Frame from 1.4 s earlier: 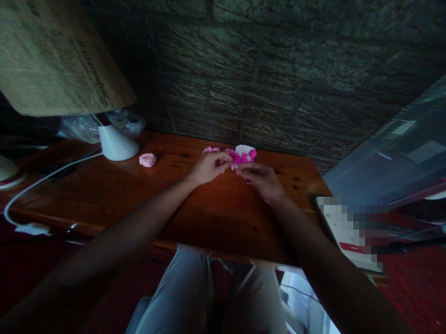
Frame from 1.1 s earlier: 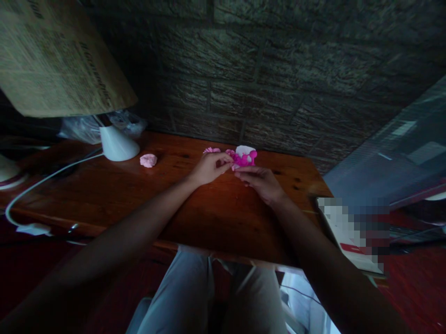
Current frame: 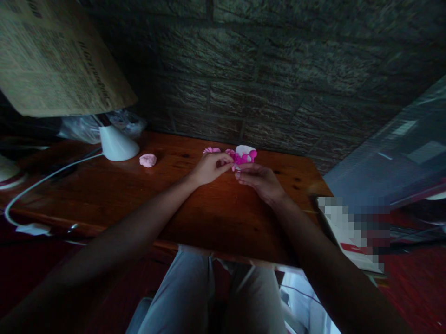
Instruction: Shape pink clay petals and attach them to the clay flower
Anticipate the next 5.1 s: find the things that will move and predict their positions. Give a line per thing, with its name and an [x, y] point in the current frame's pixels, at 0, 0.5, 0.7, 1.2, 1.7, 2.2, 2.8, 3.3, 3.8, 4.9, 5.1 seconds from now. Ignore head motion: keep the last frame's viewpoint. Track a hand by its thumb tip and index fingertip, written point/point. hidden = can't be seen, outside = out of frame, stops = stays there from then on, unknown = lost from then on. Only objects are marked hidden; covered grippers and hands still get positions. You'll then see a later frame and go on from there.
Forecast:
right hand: [236, 175]/[237, 168] [236, 174]/[236, 170] [234, 176]/[233, 172] [239, 171]/[240, 166] [240, 170]/[242, 163] [240, 167]/[242, 163] [239, 168]/[240, 165] [240, 168]/[241, 164] [241, 167]/[245, 163] [238, 169]/[243, 170] [235, 173]/[239, 173]

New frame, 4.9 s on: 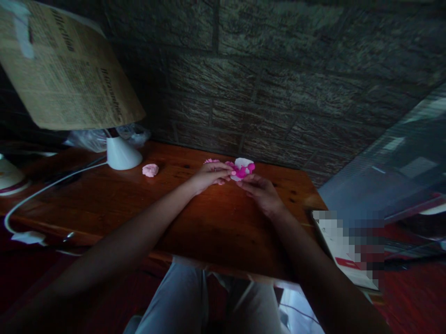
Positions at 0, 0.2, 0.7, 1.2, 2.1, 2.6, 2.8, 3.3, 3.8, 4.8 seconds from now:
right hand: [237, 182]/[241, 182] [234, 186]/[237, 185] [231, 187]/[232, 185] [236, 185]/[238, 181] [234, 187]/[231, 184] [233, 185]/[232, 181] [234, 185]/[233, 181] [232, 188]/[234, 184] [235, 186]/[234, 182] [232, 189]/[231, 186]

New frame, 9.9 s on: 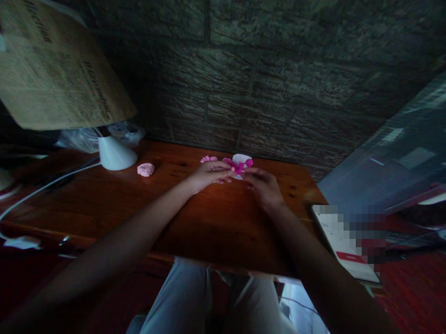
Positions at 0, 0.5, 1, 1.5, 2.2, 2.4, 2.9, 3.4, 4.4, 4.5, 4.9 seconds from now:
right hand: [241, 174]/[242, 171] [241, 173]/[243, 169] [240, 172]/[240, 170] [238, 174]/[237, 173] [237, 174]/[235, 174] [237, 174]/[236, 174] [237, 174]/[237, 172] [238, 176]/[236, 173] [233, 176]/[233, 179] stops

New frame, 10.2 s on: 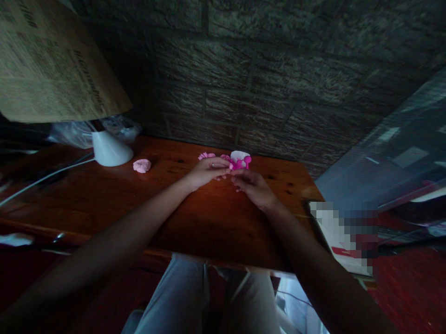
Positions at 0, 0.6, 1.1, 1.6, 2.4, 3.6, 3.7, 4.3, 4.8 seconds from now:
right hand: [230, 181]/[230, 176] [238, 172]/[240, 168] [237, 171]/[241, 168] [237, 172]/[239, 168] [237, 172]/[239, 169] [236, 173]/[239, 169] [236, 174]/[239, 169] [238, 172]/[240, 168] [238, 171]/[242, 167]

